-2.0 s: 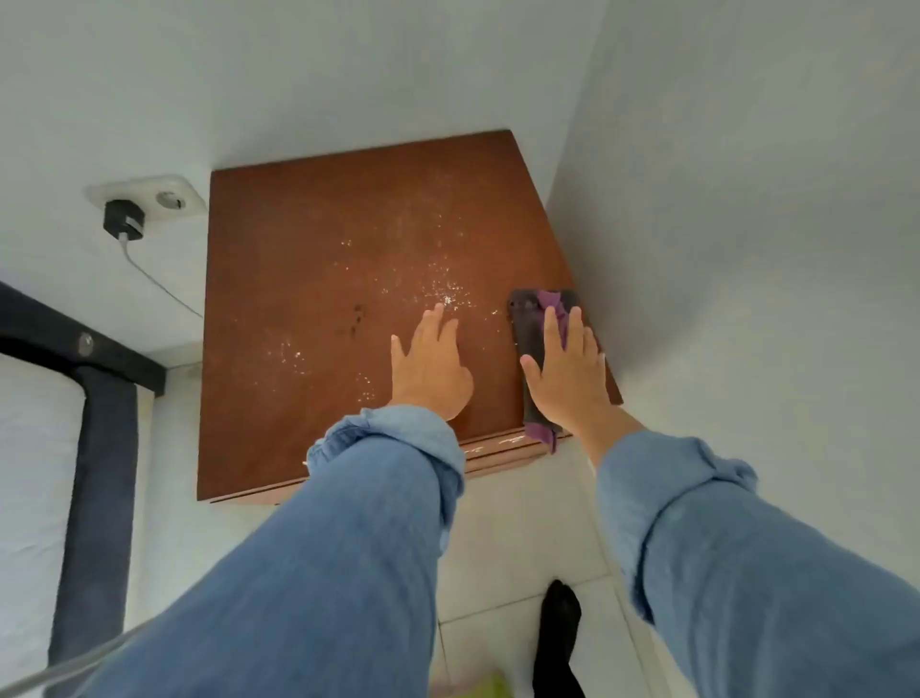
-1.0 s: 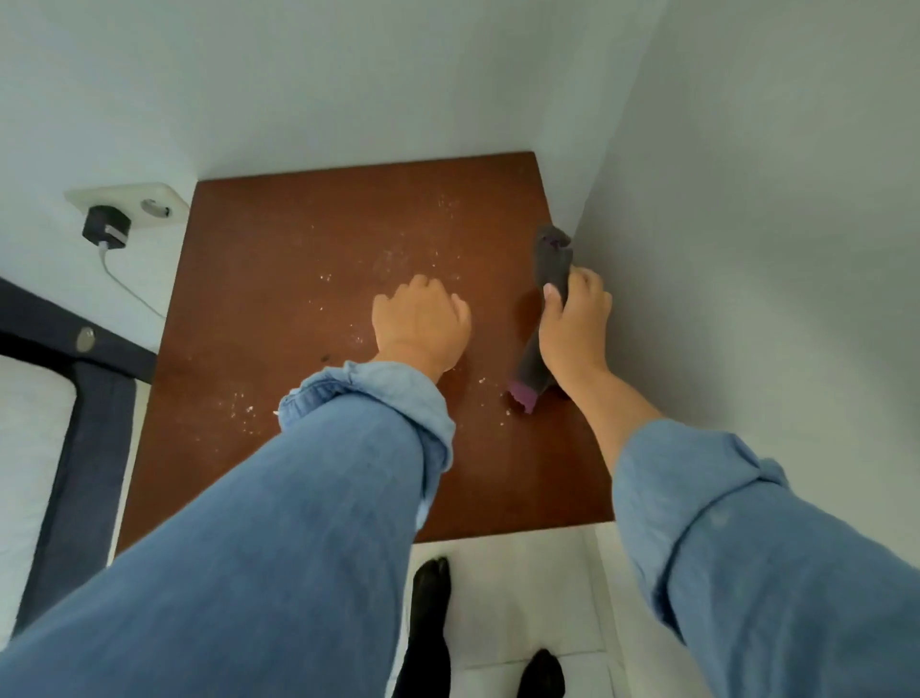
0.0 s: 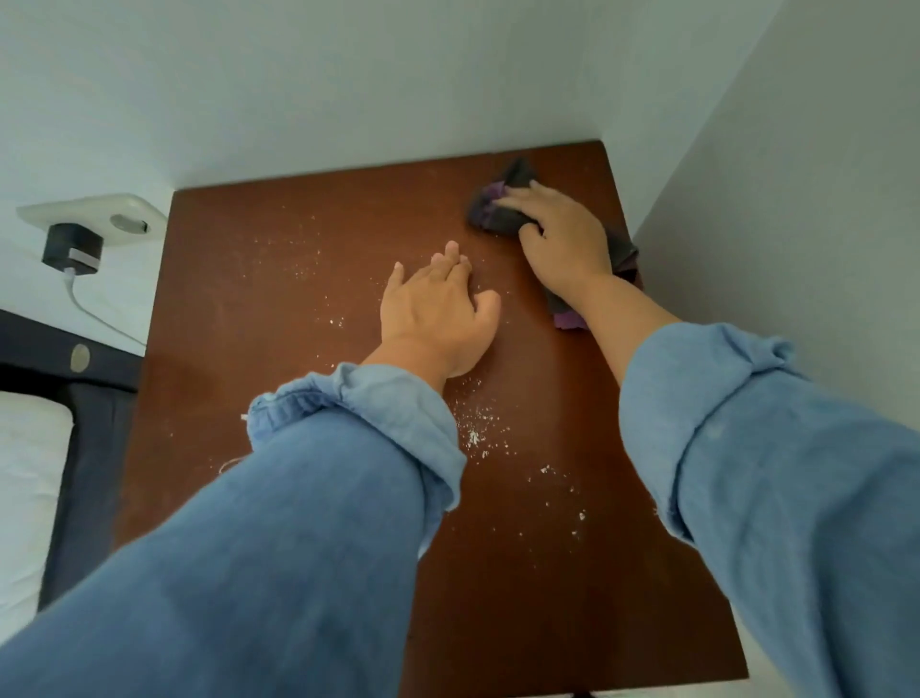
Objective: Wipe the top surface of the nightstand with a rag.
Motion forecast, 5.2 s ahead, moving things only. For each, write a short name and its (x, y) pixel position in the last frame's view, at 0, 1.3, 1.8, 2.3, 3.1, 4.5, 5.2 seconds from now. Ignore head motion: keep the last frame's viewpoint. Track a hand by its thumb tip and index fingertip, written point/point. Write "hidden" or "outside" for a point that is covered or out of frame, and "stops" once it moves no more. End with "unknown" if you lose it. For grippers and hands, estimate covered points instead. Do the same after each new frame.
gray and purple rag: (546, 242) (590, 483) (610, 667) (661, 673) (513, 225) (479, 480) (506, 630)
left hand: (482, 286)/(464, 251) (482, 509)/(462, 443) (485, 515)/(462, 446) (470, 510)/(464, 448) (387, 357)/(370, 298) (364, 386)/(352, 316) (372, 542)/(352, 457)
right hand: (529, 222)/(497, 193) (574, 476)/(530, 436) (607, 660)/(554, 638) (650, 624)/(605, 609) (503, 200)/(519, 156) (476, 464)/(427, 447) (507, 613)/(453, 593)

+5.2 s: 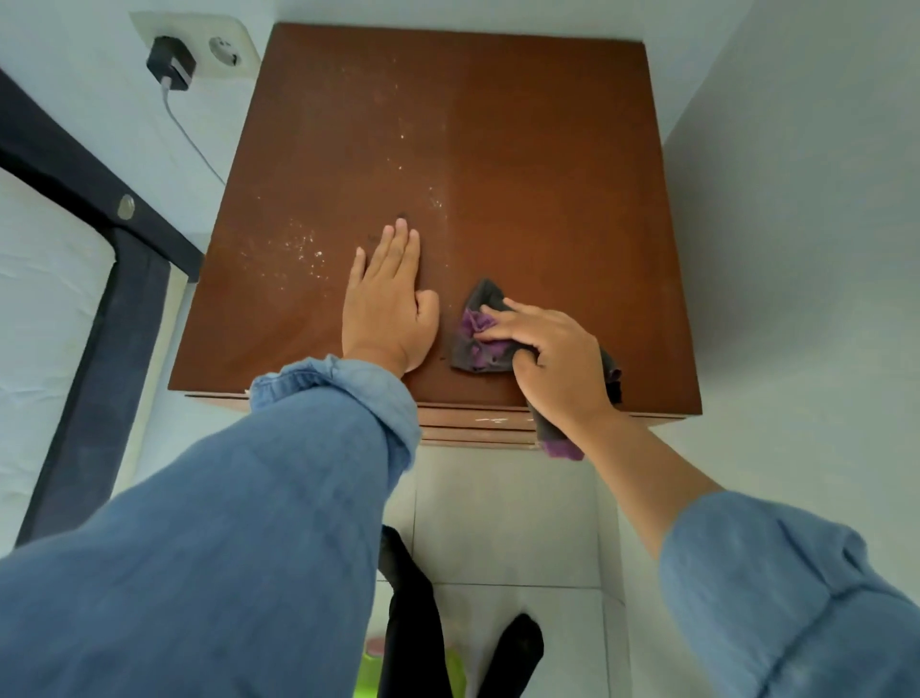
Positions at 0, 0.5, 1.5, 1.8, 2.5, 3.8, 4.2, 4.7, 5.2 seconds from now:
gray and purple rag: (520, 360) (514, 450) (488, 89) (471, 86) (428, 129) (429, 236) (412, 312) (412, 425) (407, 186)
left hand: (421, 287)/(411, 228) (422, 288)/(411, 226) (370, 158)/(358, 103) (358, 160)/(350, 114) (351, 156)/(349, 115) (308, 293)/(305, 240) (303, 294)/(288, 232) (305, 300)/(286, 235) (279, 222)/(284, 162)
right hand: (523, 347)/(482, 328) (525, 427)/(470, 434) (491, 49)/(491, 25) (458, 60)/(470, 26) (418, 112)/(389, 100) (423, 232)/(399, 198) (416, 307)/(379, 277) (423, 396)/(388, 409) (412, 165)/(387, 142)

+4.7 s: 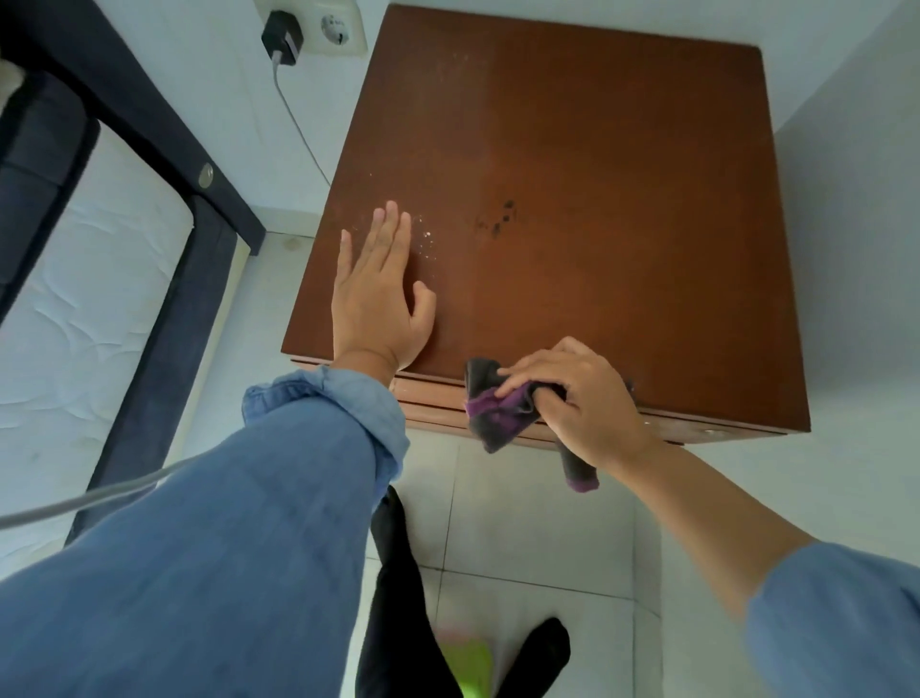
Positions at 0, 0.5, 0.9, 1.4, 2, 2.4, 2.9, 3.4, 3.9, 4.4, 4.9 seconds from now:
gray and purple rag: (523, 412) (534, 175) (508, 66) (461, 56) (451, 167) (436, 256) (440, 252) (386, 359) (430, 200) (437, 58) (393, 55)
left hand: (420, 279)/(406, 213) (404, 200)/(410, 142) (386, 142)/(388, 103) (382, 142)/(384, 95) (378, 142)/(379, 94) (382, 144)/(382, 98) (304, 282)/(311, 247) (298, 287)/(307, 250) (320, 197)/(321, 167) (347, 144)/(348, 104) (348, 141)/(349, 98)
right hand: (537, 383)/(498, 393) (542, 154)/(519, 129) (525, 31)/(538, 5) (459, 37)/(443, 8) (448, 157)/(419, 129) (436, 248)/(404, 218) (439, 245)/(428, 188) (381, 357)/(362, 323) (427, 172)/(414, 169) (444, 26)/outside (385, 36)/(364, 17)

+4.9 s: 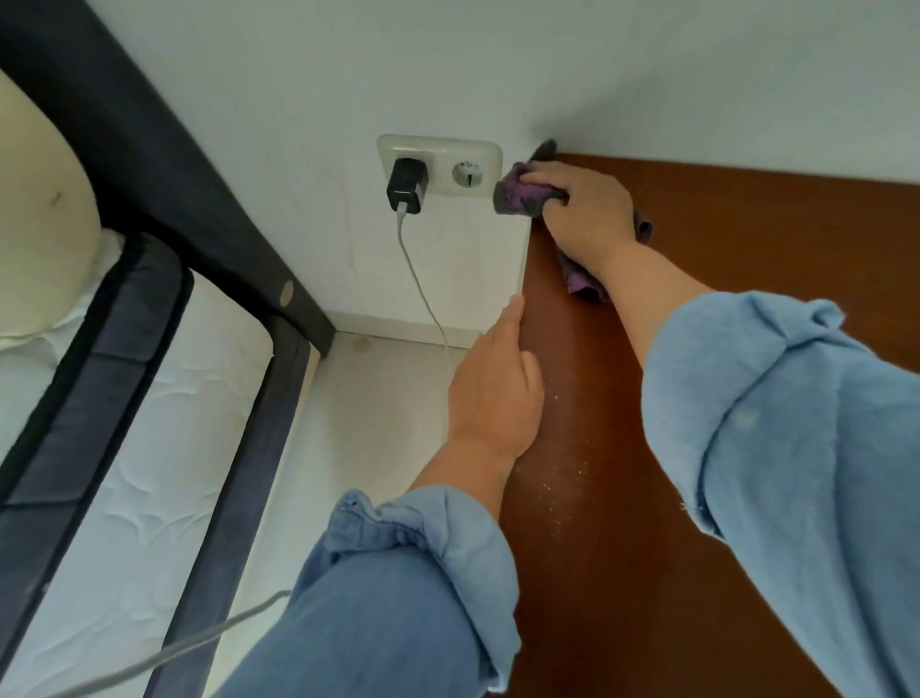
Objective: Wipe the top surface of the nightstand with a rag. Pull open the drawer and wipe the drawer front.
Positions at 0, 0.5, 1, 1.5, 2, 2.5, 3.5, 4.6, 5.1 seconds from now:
gray and purple rag: (556, 216) (550, 306) (560, 389) (564, 618) (558, 655) outside outside outside outside
left hand: (519, 343)/(516, 285) (501, 403)/(504, 350) (484, 607)/(449, 504) (470, 586)/(432, 495) (471, 696)/(489, 666) outside/(475, 684) outside/(499, 658) outside outside
right hand: (551, 198)/(522, 172) (548, 287)/(515, 255) (557, 378)/(519, 334) (554, 604)/(514, 546) (551, 643)/(512, 578) outside outside outside outside

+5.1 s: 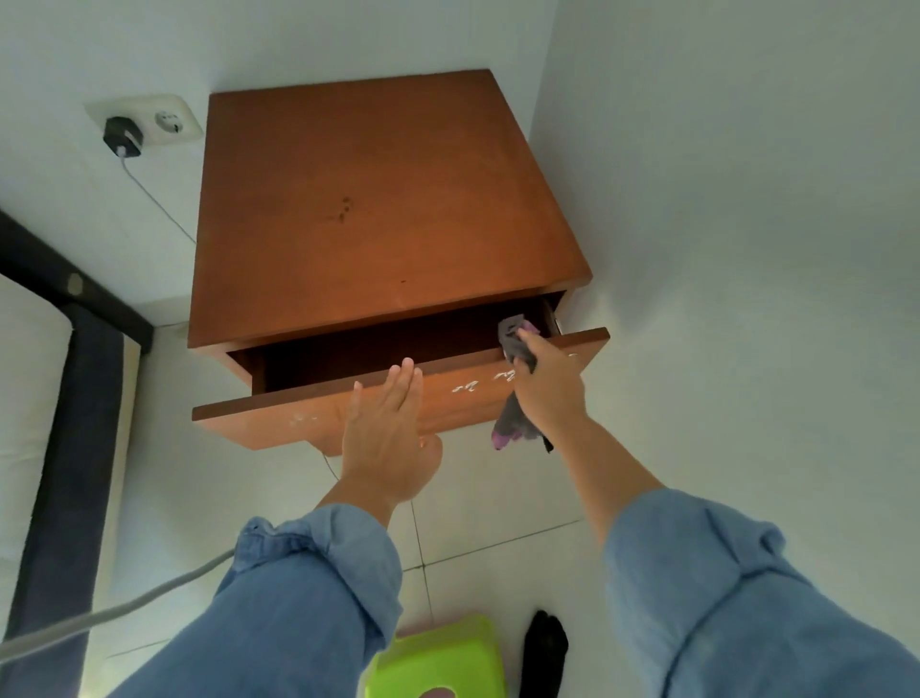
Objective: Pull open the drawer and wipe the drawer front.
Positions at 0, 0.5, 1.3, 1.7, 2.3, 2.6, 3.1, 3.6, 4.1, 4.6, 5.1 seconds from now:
gray and purple rag: (517, 379) (480, 398) (319, 435) (249, 453) (281, 397) (239, 369) (263, 354) (263, 352) (297, 384) (324, 364) (356, 422)
wooden drawer with keyhole: (414, 391) (414, 396) (414, 393) (408, 394) (409, 375) (406, 365) (402, 357) stops
left hand: (433, 422)/(418, 360) (343, 439)/(339, 375) (198, 436)/(194, 406) (178, 417)/(205, 418) (186, 392)/(222, 392) (180, 379)/(199, 356) (172, 376)/(200, 348) (182, 375)/(203, 348) (230, 404)/(237, 374) (259, 423)/(251, 384) (295, 430)/(267, 402)
right hand: (522, 355)/(519, 327) (483, 364)/(486, 333) (312, 424)/(305, 372) (239, 436)/(224, 392) (294, 392)/(264, 352) (253, 394)/(208, 358) (271, 361)/(222, 350) (261, 357)/(222, 344) (316, 392)/(264, 384) (316, 365)/(293, 342) (343, 408)/(324, 394)

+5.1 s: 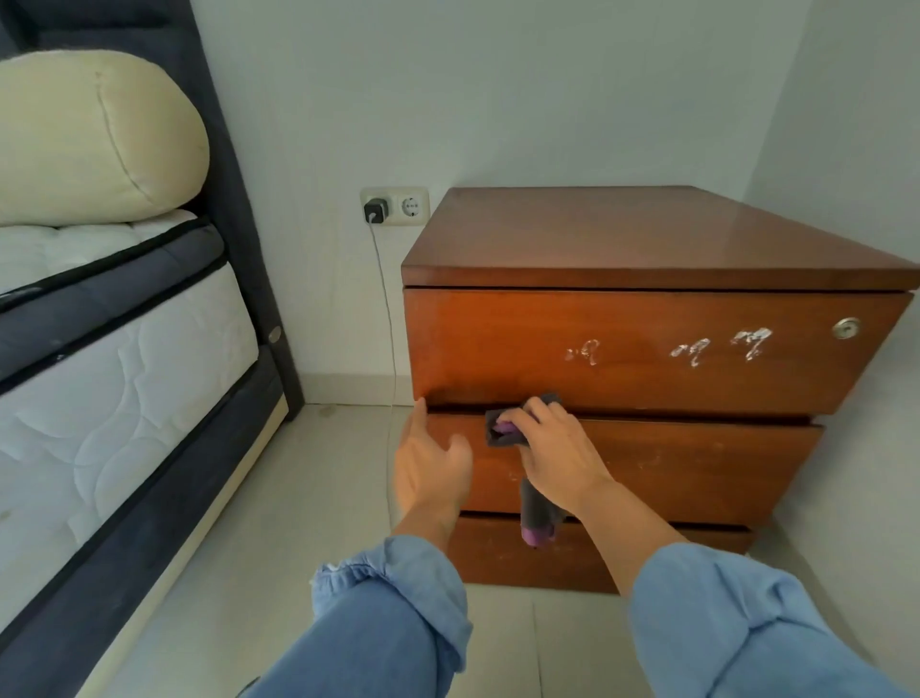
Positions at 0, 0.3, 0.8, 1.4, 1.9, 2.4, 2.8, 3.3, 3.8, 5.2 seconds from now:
gray and purple rag: (529, 458) (593, 344) (592, 454) (595, 453) (666, 359) (678, 422) (707, 393) (764, 378) (747, 450) (758, 419)
left hand: (458, 433)/(431, 397) (521, 448)/(507, 394) (532, 468)/(527, 401) (554, 468)/(548, 398) (613, 466)/(600, 400) (619, 474)/(600, 401) (656, 481)/(633, 403) (681, 475)/(664, 403) (691, 483)/(672, 406) (714, 483)/(695, 406)
right hand: (517, 432)/(498, 406) (596, 337)/(590, 296) (590, 430)/(572, 403) (593, 435)/(579, 412) (675, 334)/(666, 300) (694, 418)/(673, 382) (721, 394)/(708, 360) (781, 361)/(775, 321) (760, 436)/(735, 407) (764, 402)/(751, 374)

